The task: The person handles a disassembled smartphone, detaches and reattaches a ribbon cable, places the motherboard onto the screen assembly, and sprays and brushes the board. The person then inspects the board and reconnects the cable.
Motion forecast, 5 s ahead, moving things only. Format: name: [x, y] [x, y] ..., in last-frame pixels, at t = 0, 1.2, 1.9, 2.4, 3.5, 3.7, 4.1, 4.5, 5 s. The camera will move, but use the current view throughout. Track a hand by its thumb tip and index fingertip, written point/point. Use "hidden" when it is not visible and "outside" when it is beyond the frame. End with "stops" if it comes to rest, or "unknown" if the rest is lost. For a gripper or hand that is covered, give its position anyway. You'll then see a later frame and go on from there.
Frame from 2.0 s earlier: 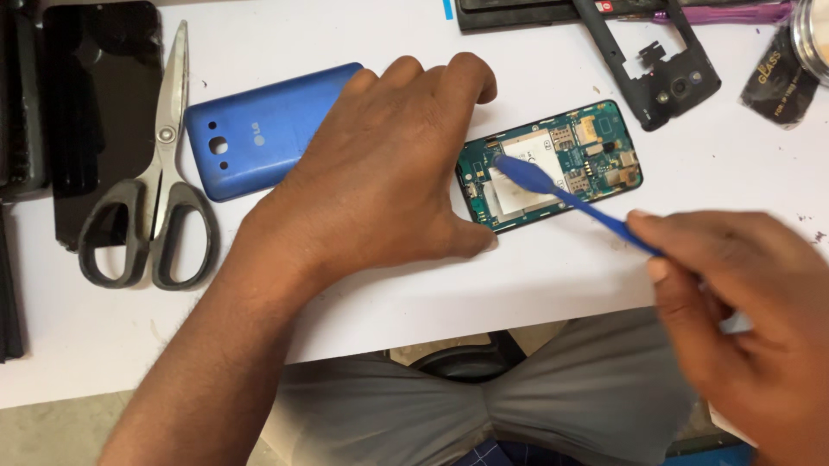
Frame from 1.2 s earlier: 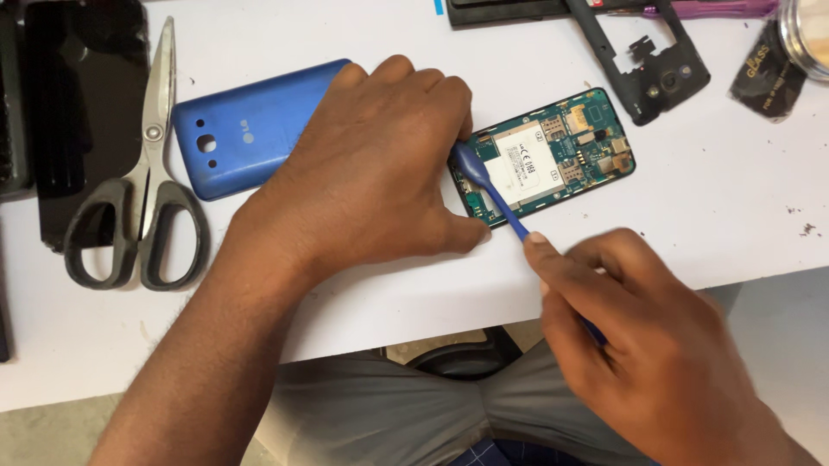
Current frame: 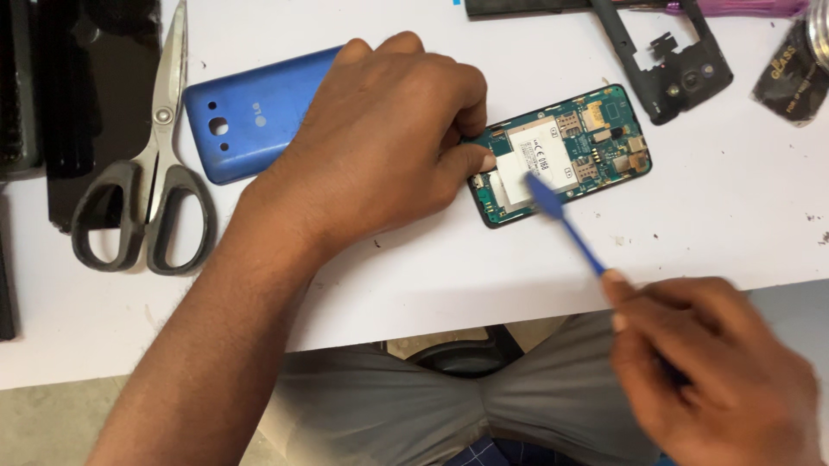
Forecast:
blue toothbrush: [598, 269] [616, 277] [630, 281] [785, 102] [765, 71] stops
opened smartphone with exposed green motherboard: [557, 155] [553, 157] [551, 159] [550, 158] [538, 140] [533, 149] [526, 157] [529, 158] [536, 155]
left hand: [477, 163]/[458, 152] [476, 162]/[461, 148] [477, 167]/[457, 150] [498, 234]/[475, 138] [496, 73]/[509, 67] [498, 85]/[511, 82] [501, 94]/[509, 100] [513, 99]/[521, 100] [506, 74]/[521, 79]
right hand: [622, 329]/[616, 289] [639, 333]/[635, 290] [652, 332]/[655, 291] [780, 163]/[808, 129] [541, 159]/[532, 144] [539, 165]/[527, 150] [536, 167]/[519, 158] [545, 149]/[528, 158] [553, 136]/[536, 140]

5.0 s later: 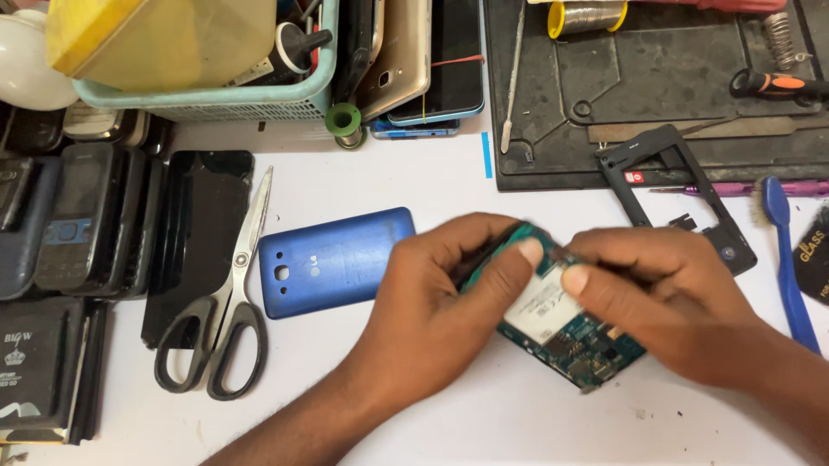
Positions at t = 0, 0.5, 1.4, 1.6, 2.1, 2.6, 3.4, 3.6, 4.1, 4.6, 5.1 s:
opened smartphone with exposed green motherboard: [560, 306] [588, 258] [558, 233] [527, 203] [531, 195] [542, 188] [538, 194] [539, 193] [551, 197] [561, 205] [569, 209]
left hand: [527, 255]/[543, 249] [520, 255]/[535, 232] [514, 239]/[523, 231] [495, 219]/[502, 213] [518, 243]/[516, 235] [522, 250]/[529, 222] [537, 285]/[532, 238] [540, 287]/[538, 243] [555, 292]/[568, 264] [558, 299]/[570, 253] [558, 309]/[564, 246]
right hand: [579, 279]/[564, 275] [627, 226]/[587, 214] [607, 222]/[565, 228] [597, 228]/[559, 250] [595, 227]/[561, 248] [598, 269]/[561, 224] [591, 274]/[583, 205] [590, 274]/[583, 202] [600, 271]/[584, 197] [603, 270]/[590, 202] [602, 272]/[601, 201]

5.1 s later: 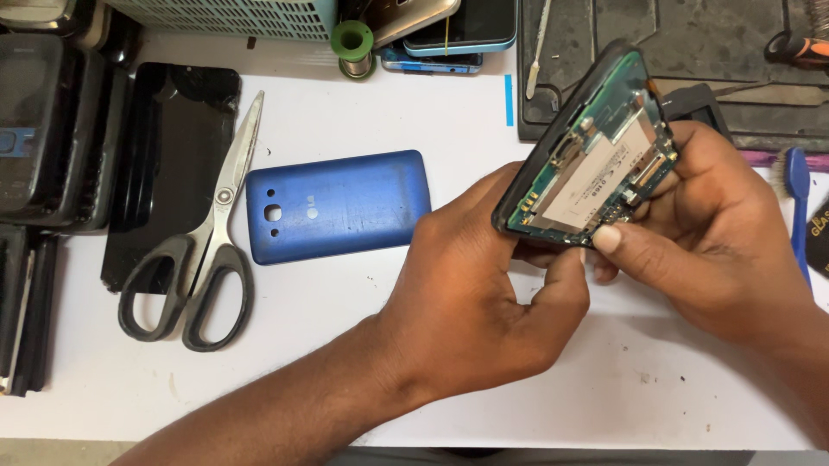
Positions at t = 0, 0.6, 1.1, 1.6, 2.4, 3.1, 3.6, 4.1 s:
opened smartphone with exposed green motherboard: [591, 162] [542, 127] [542, 133] [537, 131] [540, 123] [536, 124] [530, 134] [539, 139]
left hand: [579, 261]/[593, 195] [541, 220]/[532, 168] [550, 228]/[536, 172] [545, 221]/[523, 153] [546, 216]/[508, 132] [549, 216]/[509, 132] [534, 224]/[510, 135] [553, 227]/[527, 142]
right hand: [610, 234]/[616, 160] [634, 211]/[600, 149] [598, 222]/[593, 166] [637, 209]/[600, 134] [616, 216]/[601, 147] [610, 219]/[601, 155] [624, 207]/[589, 139] [615, 215]/[588, 143]

